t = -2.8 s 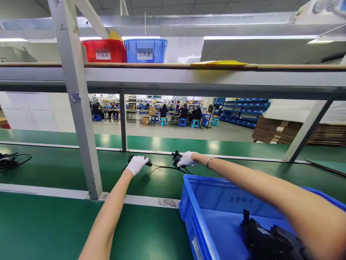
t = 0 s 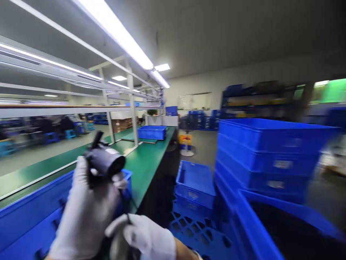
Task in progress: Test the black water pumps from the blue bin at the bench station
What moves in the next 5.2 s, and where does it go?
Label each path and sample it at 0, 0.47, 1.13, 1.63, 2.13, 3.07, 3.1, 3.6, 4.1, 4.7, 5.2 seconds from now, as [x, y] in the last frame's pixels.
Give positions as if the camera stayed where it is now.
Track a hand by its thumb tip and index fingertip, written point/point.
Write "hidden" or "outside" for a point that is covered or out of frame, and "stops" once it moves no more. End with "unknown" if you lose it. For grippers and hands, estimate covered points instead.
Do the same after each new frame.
black water pump with power cord: [105, 162] [114, 232] outside outside outside [48, 244] [58, 247] outside outside outside outside

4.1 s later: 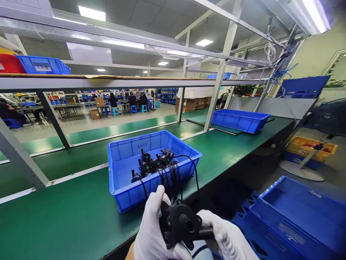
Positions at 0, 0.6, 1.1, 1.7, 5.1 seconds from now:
black water pump with power cord: [181, 224] [181, 222] [183, 214] [182, 215] outside
left hand: outside/[158, 185] outside/[157, 183] outside/[161, 181] [148, 235]/[137, 184] [135, 133]/[136, 136]

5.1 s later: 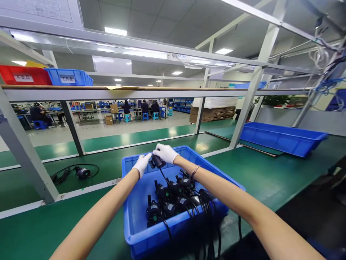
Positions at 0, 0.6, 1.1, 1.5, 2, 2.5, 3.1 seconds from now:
black water pump with power cord: [158, 160] [199, 165] outside outside outside outside outside
left hand: [153, 149]/[153, 151] [169, 154]/[204, 154] [185, 244]/outside outside/[194, 249] outside/[174, 239] outside/[171, 235] unknown
right hand: [152, 151]/[156, 152] outside unknown

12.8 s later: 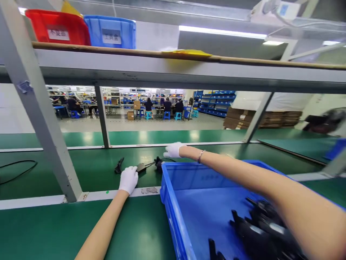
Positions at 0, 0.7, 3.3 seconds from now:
black water pump with power cord: [161, 165] [12, 178] [12, 178]
black water pump with power cord: [216, 253] [226, 205] hidden
left hand: [141, 170]/[138, 168] [243, 203]/[240, 202] unknown
right hand: [160, 154]/[163, 150] [244, 202]/[243, 205] unknown

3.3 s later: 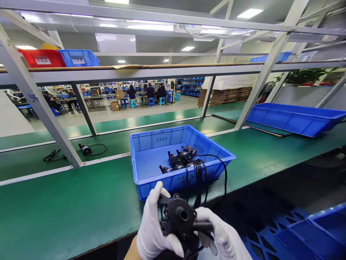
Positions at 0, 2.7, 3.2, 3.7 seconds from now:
black water pump with power cord: [180, 217] [167, 101] [152, 107] [151, 133]
left hand: outside/[157, 183] [111, 113]/[113, 115] [113, 122]/[114, 121] unknown
right hand: [216, 225]/[188, 225] [165, 99]/[168, 104] [150, 109]/[152, 109] [148, 134]/[150, 133]

